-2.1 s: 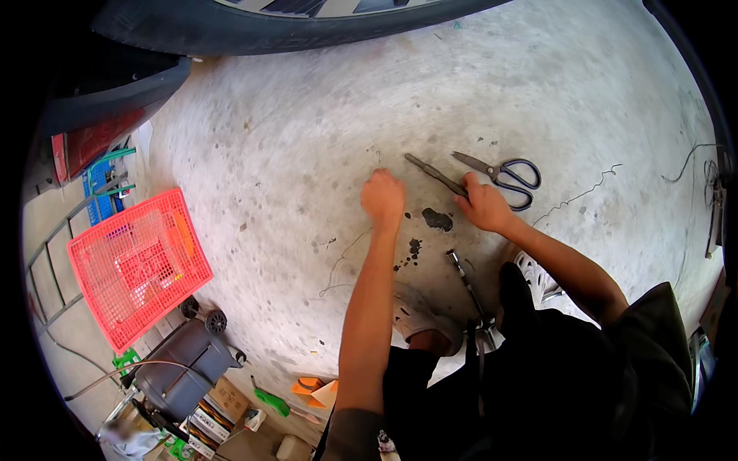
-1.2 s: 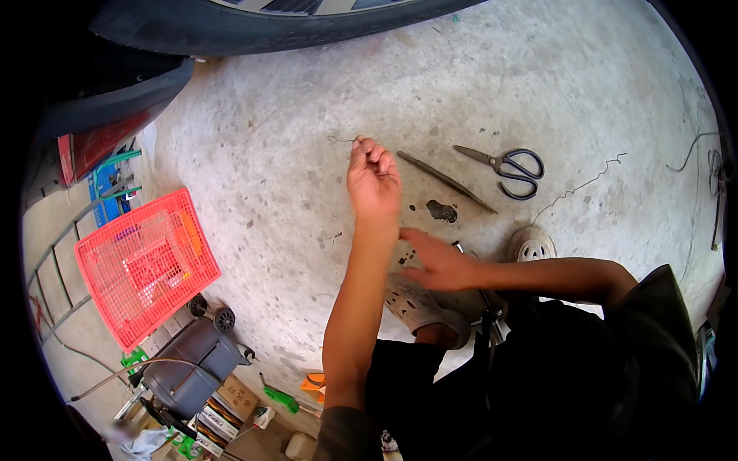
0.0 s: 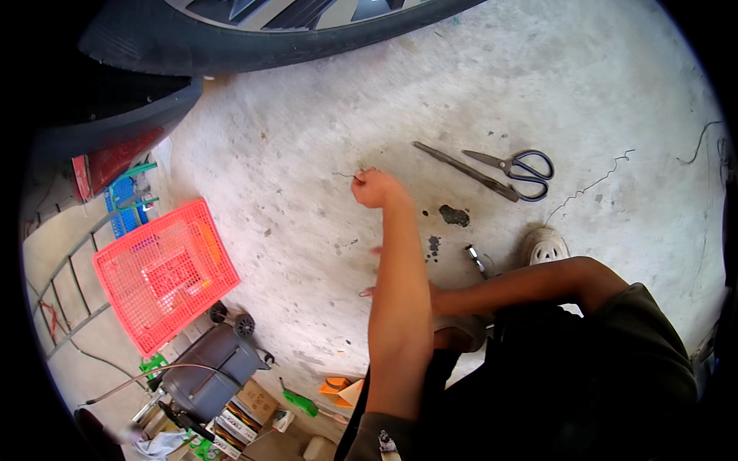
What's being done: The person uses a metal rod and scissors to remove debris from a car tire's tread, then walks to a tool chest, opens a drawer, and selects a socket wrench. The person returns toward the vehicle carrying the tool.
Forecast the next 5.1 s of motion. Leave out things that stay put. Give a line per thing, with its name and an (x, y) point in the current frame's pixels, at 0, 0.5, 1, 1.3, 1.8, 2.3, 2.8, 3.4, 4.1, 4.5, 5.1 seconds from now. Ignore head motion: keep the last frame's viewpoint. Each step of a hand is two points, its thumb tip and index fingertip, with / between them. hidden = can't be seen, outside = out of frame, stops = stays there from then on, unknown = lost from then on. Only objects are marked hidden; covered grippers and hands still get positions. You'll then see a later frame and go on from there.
metal chisel rod: (467, 171) (467, 171) (467, 171) (467, 171) (467, 171) (461, 168) (453, 171) (431, 156) (425, 161) (424, 162) (410, 165)
long thin bent wire: (349, 176) (394, 233) (411, 250) (410, 252) (409, 256) (385, 170) (398, 161) (420, 254) (410, 248) (414, 257) (412, 249)
left hand: (358, 174)/(367, 170) (347, 178)/(351, 180) (377, 185)/(385, 188) (364, 182)/(370, 182) (380, 177)/(378, 177) (392, 174)/(388, 173) (406, 180)/(395, 167) (409, 183)/(392, 167) stops
right hand: (382, 278)/(375, 261) (412, 270)/(403, 277) (460, 286)/(462, 297) (445, 300)/(442, 301) (457, 225)/(461, 209) (483, 184)/(485, 172) (468, 187)/(473, 180) (447, 174)/(445, 156) (441, 178)/(439, 160) (443, 177)/(440, 161) (435, 183)/(428, 165)

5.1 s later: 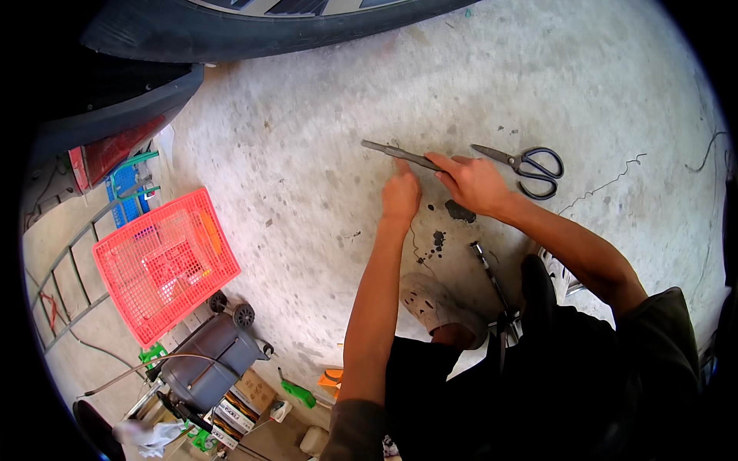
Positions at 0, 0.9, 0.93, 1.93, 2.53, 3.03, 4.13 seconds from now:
metal chisel rod: (417, 159) (422, 153) (424, 152) (454, 162) (474, 180) stops
long thin bent wire: (415, 244) (411, 242) (413, 241) (421, 244) (427, 153) (420, 23) outside
left hand: (411, 182)/(392, 159) (405, 177)/(394, 158) (405, 176)/(395, 158) (401, 165)/(387, 142) (410, 93)/(391, 57) outside outside
right hand: (442, 179)/(435, 160) (448, 178)/(438, 154) (450, 178)/(439, 155) (483, 200)/(477, 173) (437, 175)/(425, 182) (447, 37)/(446, 44) outside

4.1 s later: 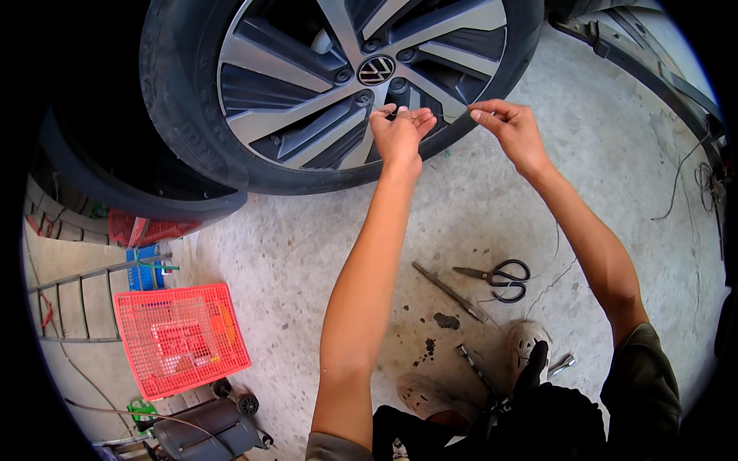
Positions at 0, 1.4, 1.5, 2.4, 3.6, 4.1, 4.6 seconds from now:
long thin bent wire: (452, 119) (351, 345) (339, 351) (476, 305) (454, 318) (430, 311) (431, 313)
left hand: (405, 108)/(396, 105) (301, 298)/(301, 301) (284, 312)/(281, 317) (476, 328)/(481, 280) (449, 324)/(449, 342) (431, 322)/(434, 341) (430, 332)/(434, 353)
right hand: (475, 113)/(472, 110) (509, 288)/(517, 267) (549, 273)/(570, 254) (486, 304)/(488, 302) (497, 298)/(495, 282) (498, 262)/(502, 252) (505, 289)/(506, 277)

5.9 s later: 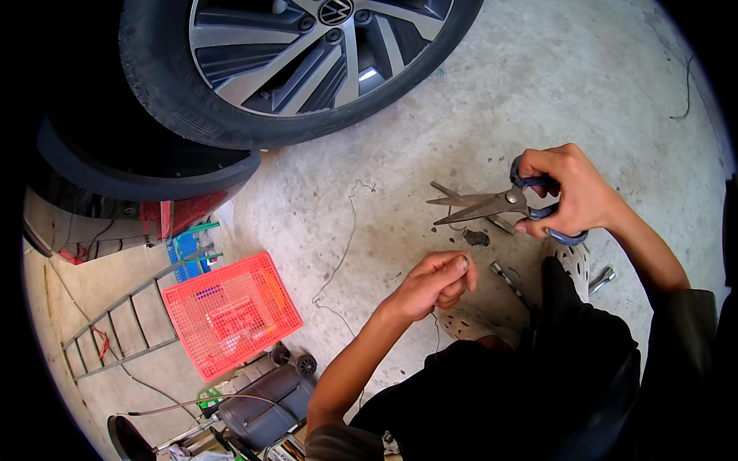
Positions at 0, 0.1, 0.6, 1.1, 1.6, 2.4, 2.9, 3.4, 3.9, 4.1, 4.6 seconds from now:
dark-handled scissors: (511, 201) (510, 201) (504, 208) (487, 180) (454, 157) (355, 94) (461, 114) (504, 140) stops
long thin bent wire: (464, 240) (466, 241) (469, 242) (463, 229) (436, 208) (340, 117) (385, 127) (415, 144) (413, 103) (406, 66) (398, 65)
left hand: (463, 258)/(468, 287) (465, 258)/(469, 288) (468, 257)/(472, 288) (459, 237)/(469, 270) (436, 225)/(447, 257) (362, 122)/(371, 141) (394, 130)/(413, 141) (403, 131)/(410, 126) (390, 82)/(404, 86) (367, 53)/(385, 49) (353, 48)/(366, 47)
right hand: (526, 225)/(543, 188) (526, 227)/(541, 190) (520, 232)/(534, 193) (517, 181)/(521, 165) (482, 144)/(487, 136) (379, 82)/(384, 77) (466, 127)/(479, 118) (420, 145)/(423, 144) (420, 110)/(425, 112) (412, 63)/(417, 75) (410, 51)/(410, 64)

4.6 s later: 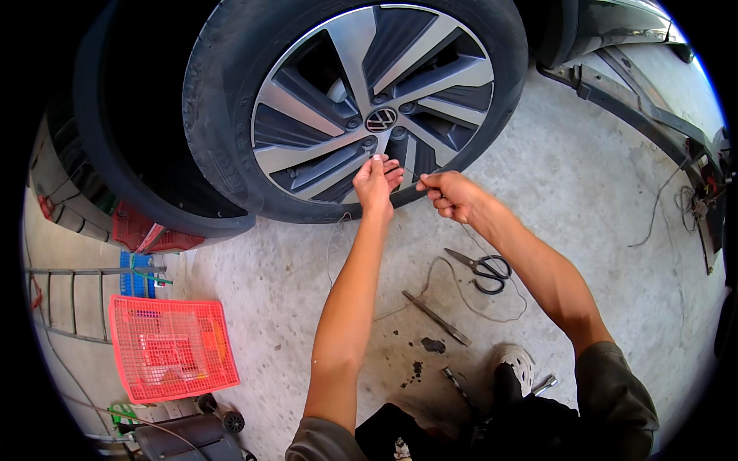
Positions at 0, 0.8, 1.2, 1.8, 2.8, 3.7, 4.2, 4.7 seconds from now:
long thin bent wire: (411, 183) (411, 183) (405, 176) (395, 236) (366, 198) (354, 206) (368, 253) (360, 351)
left hand: (378, 154)/(388, 155) (380, 149)/(389, 154) (376, 147)/(385, 154) (389, 191)/(391, 202) (364, 153)/(366, 162) (368, 176)/(367, 181) (374, 197)/(386, 201) (363, 275)/(368, 274)
right hand: (426, 176)/(422, 187) (426, 180)/(422, 190) (419, 179)/(414, 188) (396, 244)/(394, 259) (384, 197)/(374, 205) (355, 211)/(343, 216) (364, 271)/(361, 273) (491, 281)/(493, 268)

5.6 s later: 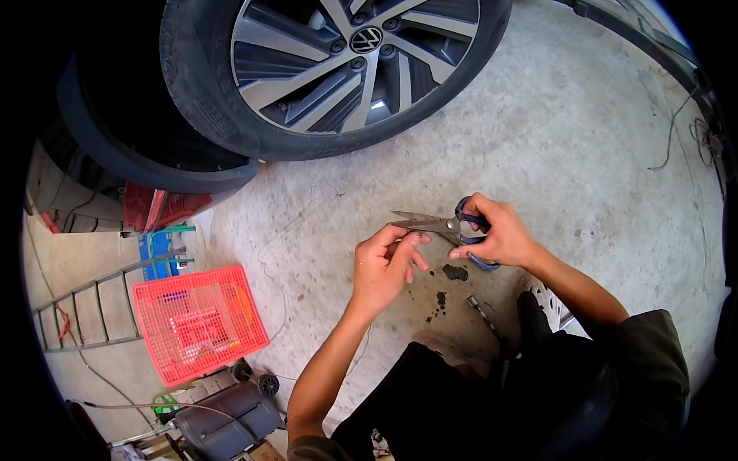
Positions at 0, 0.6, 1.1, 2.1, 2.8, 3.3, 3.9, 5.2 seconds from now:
dark-handled scissors: (450, 227) (460, 221) (436, 226) (457, 272) (467, 275) (472, 290) (473, 303) (443, 254)
long thin bent wire: (369, 334) (387, 334) (384, 336) (404, 251) (409, 265) (419, 275) (433, 294) (417, 260)
left hand: (413, 234)/(418, 237) (416, 224)/(420, 216) (393, 220)/(405, 218) (413, 258)/(422, 250) (412, 273)/(423, 277) (419, 289)/(422, 289) (434, 305)/(434, 299) (419, 264)/(427, 270)
right hand: (453, 256)/(470, 218) (478, 225)/(492, 213) (483, 238)/(479, 227) (516, 290)/(446, 289) (515, 302)/(459, 282) (511, 315)/(464, 308) (507, 329)/(464, 321) (466, 273)/(454, 229)

